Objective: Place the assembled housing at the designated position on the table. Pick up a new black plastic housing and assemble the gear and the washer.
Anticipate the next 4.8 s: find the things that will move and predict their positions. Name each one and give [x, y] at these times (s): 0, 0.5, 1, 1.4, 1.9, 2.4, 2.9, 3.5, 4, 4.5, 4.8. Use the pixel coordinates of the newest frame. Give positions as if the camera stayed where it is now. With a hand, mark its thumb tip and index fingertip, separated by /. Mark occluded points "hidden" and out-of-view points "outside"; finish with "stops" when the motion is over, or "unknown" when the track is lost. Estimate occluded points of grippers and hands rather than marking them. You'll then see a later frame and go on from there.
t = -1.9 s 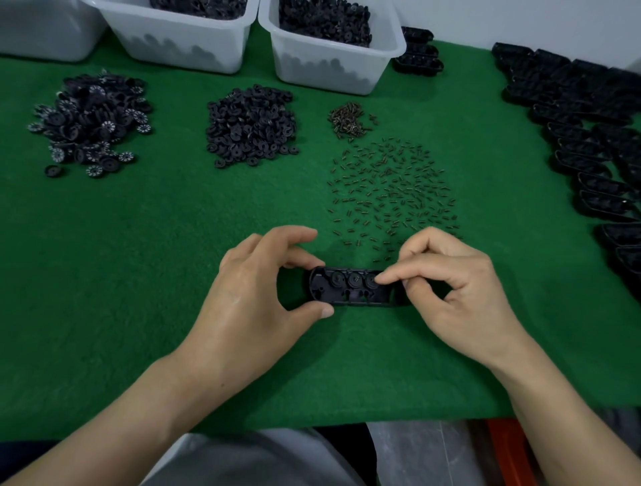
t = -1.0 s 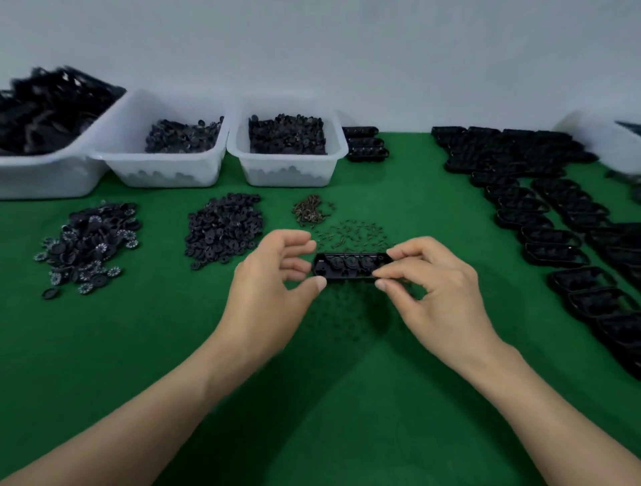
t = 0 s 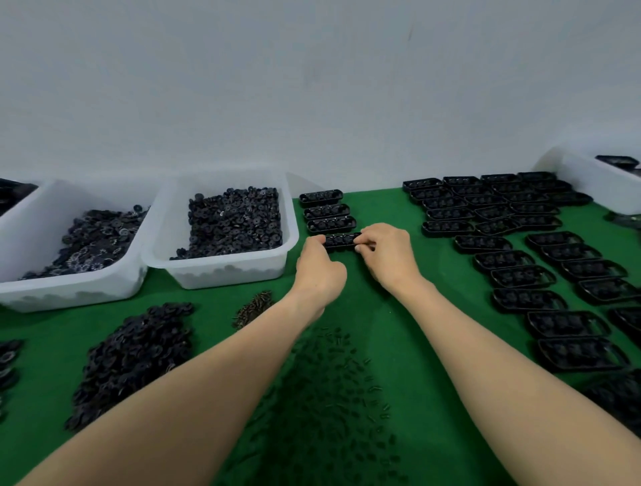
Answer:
left hand: [332, 265]/[321, 233] [265, 322]/[280, 320] outside outside outside outside outside outside outside outside outside
right hand: [358, 246]/[354, 242] [295, 325]/[290, 318] outside outside outside outside outside outside outside outside outside

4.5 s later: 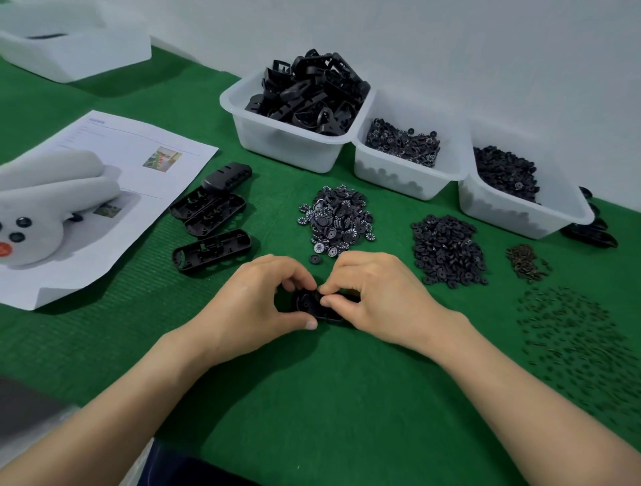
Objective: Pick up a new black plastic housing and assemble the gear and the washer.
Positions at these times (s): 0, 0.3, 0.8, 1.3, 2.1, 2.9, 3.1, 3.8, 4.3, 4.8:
black plastic housing: [335, 307] [335, 308] [331, 311] [336, 311] [349, 308] [349, 308] [349, 308] [350, 308] [351, 308] [376, 309]
small black numbered gear: [320, 297] [320, 299] [318, 301] hidden hidden [342, 301] stops
small black numbered gear: hidden hidden hidden [351, 262] [357, 282] [348, 302] [356, 304] stops
small black numbered gear: hidden hidden hidden hidden hidden [361, 269] [361, 269] [363, 303] [380, 309] [380, 309]
left hand: [319, 326]/[317, 290] [319, 326]/[316, 290] [320, 325]/[316, 291] [323, 324]/[327, 298] [334, 320]/[335, 302] [332, 322]/[323, 289] [333, 322]/[323, 290] [334, 322]/[337, 284] [335, 323]/[337, 286] [360, 323]/[362, 285]
right hand: [320, 299]/[317, 297] [319, 303]/[317, 298] [322, 300]/[314, 295] [361, 275]/[360, 270] [363, 290]/[359, 278] [350, 306]/[343, 299] [372, 265]/[363, 255] [365, 305]/[355, 295] [372, 300]/[360, 289] [423, 294]/[409, 285]

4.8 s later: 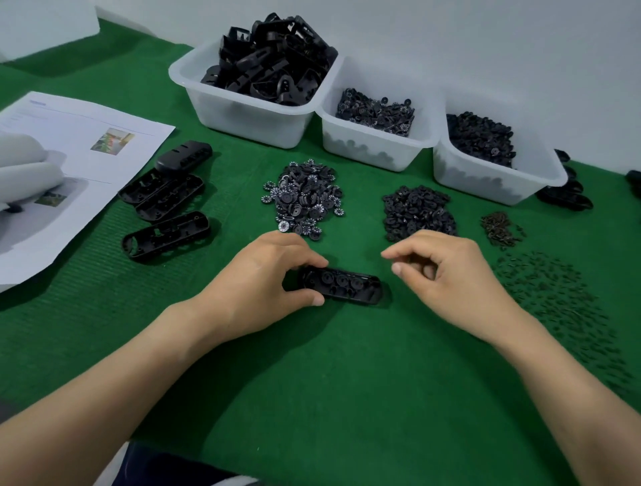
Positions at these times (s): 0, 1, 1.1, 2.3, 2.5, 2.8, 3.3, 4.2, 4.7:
black plastic housing: [340, 285] [425, 303] stops
small black washer: hidden [422, 257] [426, 259] [410, 294] stops
small black washer: hidden hidden hidden [404, 252] [404, 252] [401, 253] [427, 295] [422, 300] [422, 300]
small black washer: hidden hidden hidden hidden hidden hidden hidden [402, 249] [408, 269]
left hand: [327, 299]/[331, 262] [410, 321]/[403, 279] stops
right hand: [393, 266]/[378, 259] [417, 256]/[424, 259] [423, 258]/[429, 263] [413, 296]/[409, 290] [408, 299]/[404, 289] [400, 251]/[385, 239] [426, 300]/[419, 288] [395, 249]/[404, 248] [417, 277]/[408, 259]

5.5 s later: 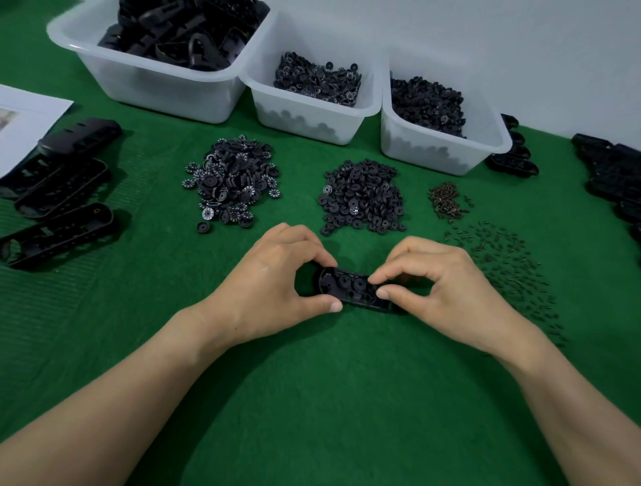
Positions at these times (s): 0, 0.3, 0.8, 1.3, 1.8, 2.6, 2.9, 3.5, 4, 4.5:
black plastic housing: [361, 290] [360, 290] [360, 290] [398, 341] [537, 401] [547, 407] [542, 405] stops
small black washer: [375, 287] [375, 287] [550, 399] stops
left hand: [343, 306]/[337, 270] [344, 305]/[337, 270] [344, 306]/[336, 270] [383, 354]/[382, 309] [540, 421]/[517, 360] [544, 436]/[513, 376] [535, 434]/[508, 375] stops
right hand: [375, 295]/[366, 284] [377, 292]/[370, 281] [402, 273]/[384, 270] [498, 291]/[488, 284] [573, 368]/[576, 364] [563, 374]/[567, 378] [523, 394]/[527, 395] [523, 390]/[521, 391] [550, 359]/[542, 348] [515, 350]/[514, 348]

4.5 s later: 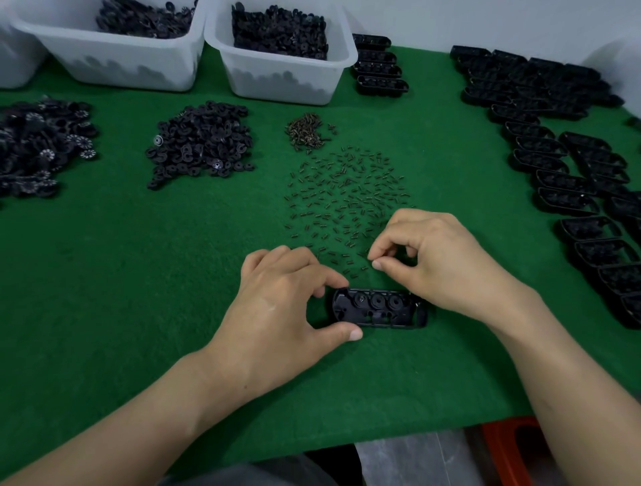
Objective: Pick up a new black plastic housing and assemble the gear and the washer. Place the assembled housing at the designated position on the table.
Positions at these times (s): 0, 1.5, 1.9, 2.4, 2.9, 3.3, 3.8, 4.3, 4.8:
black plastic housing: [379, 308] [379, 307] [378, 307] [378, 307] [378, 305] [382, 234] [388, 110] [384, 104] [389, 103]
left hand: [370, 335]/[351, 287] [366, 332]/[349, 289] [371, 331]/[350, 289] [367, 332]/[350, 291] [374, 331]/[352, 289] [376, 250]/[362, 203] [374, 113]/[367, 90] [370, 111]/[368, 91] [276, 120]/[294, 117]
right hand: [370, 264]/[368, 263] [404, 277]/[406, 283] [394, 298]/[393, 301] [394, 300]/[392, 297] [403, 331]/[412, 314] [409, 253]/[409, 248] [413, 113]/[411, 117] [403, 111]/[401, 106] [291, 160]/[295, 164]

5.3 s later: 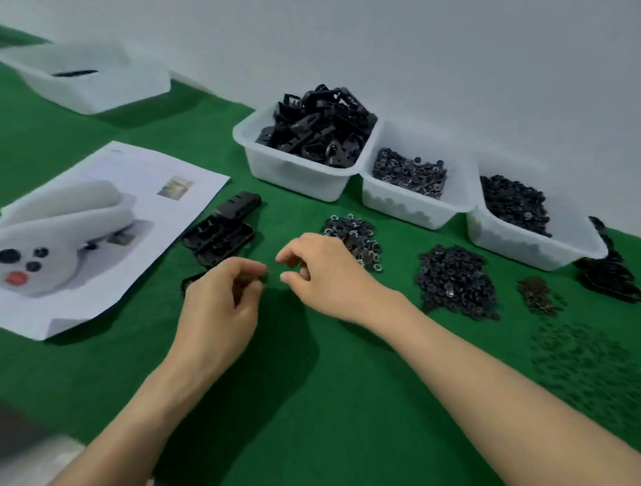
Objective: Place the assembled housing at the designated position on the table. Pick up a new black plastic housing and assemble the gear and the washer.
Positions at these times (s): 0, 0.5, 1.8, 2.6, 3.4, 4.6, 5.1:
black plastic housing: [200, 282] [258, 299] [355, 351] [334, 360] stops
small black numbered gear: hidden hidden hidden [349, 292] [354, 319] [323, 346] [322, 347]
left hand: [258, 280]/[270, 269] [219, 293]/[219, 264] [334, 349]/[342, 290] [315, 370]/[327, 330] [325, 380]/[321, 330] [325, 378]/[317, 338] [327, 378]/[320, 335]
right hand: [278, 274]/[276, 258] [277, 316]/[277, 280] [389, 348]/[341, 331] [374, 309]/[366, 298] [350, 320]/[355, 306] [323, 346]/[325, 346] [352, 309]/[348, 298]

